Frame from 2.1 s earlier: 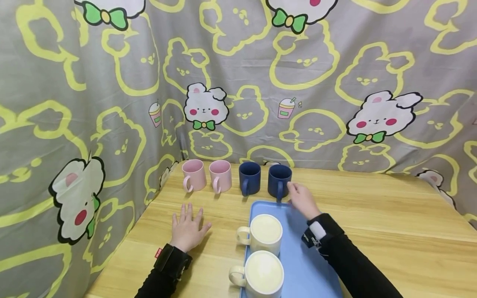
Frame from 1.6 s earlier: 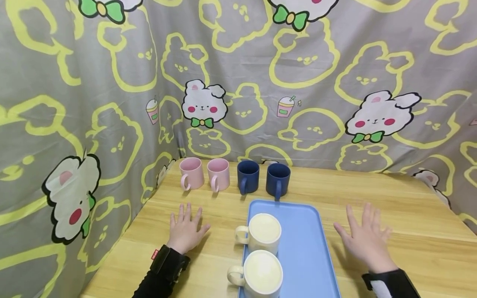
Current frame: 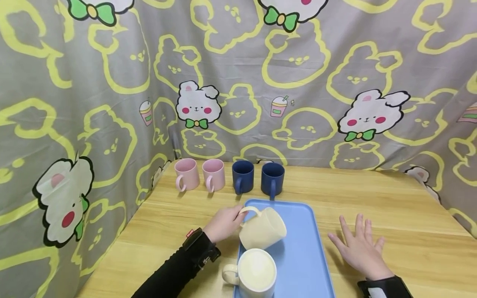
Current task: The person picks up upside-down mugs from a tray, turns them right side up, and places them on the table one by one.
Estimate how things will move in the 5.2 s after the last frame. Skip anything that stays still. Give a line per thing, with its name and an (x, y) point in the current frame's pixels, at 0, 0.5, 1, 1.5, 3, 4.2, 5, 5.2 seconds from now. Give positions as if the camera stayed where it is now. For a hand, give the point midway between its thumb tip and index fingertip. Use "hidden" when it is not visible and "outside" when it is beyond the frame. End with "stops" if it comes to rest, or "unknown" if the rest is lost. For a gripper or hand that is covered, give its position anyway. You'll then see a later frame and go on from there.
cream mug: (263, 229) (261, 217) (267, 218) (267, 223) (302, 190) (302, 182) stops
left hand: (251, 216) (261, 203) (271, 200) (271, 204) (219, 209) (218, 212) unknown
right hand: (342, 225) (324, 208) (271, 201) (273, 205) (317, 186) (309, 192) (311, 196) (311, 195)

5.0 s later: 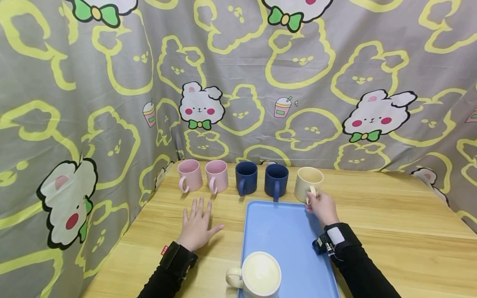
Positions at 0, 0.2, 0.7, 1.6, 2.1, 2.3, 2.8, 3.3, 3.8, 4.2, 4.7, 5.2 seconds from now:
cream mug: (261, 276) (261, 276) (261, 276) (261, 276) (261, 275) (266, 274) (276, 267) (270, 256) (270, 262) (272, 266) (295, 235) (331, 206)
right hand: (315, 198) (315, 197) (335, 200) (349, 225) (351, 225) (351, 225) (351, 223) (290, 226) (276, 248) (278, 248) (314, 224) (363, 208)

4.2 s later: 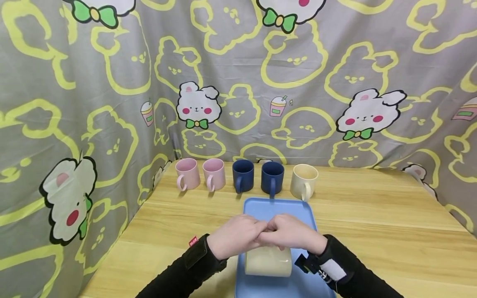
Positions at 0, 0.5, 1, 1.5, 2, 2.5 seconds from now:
cream mug: (268, 259) (290, 229) (325, 201) (341, 194) (339, 190) (340, 187)
left hand: (270, 242) (236, 224) (219, 218) unknown
right hand: (273, 241) (308, 218) (355, 202) (356, 198) (351, 194) (348, 196)

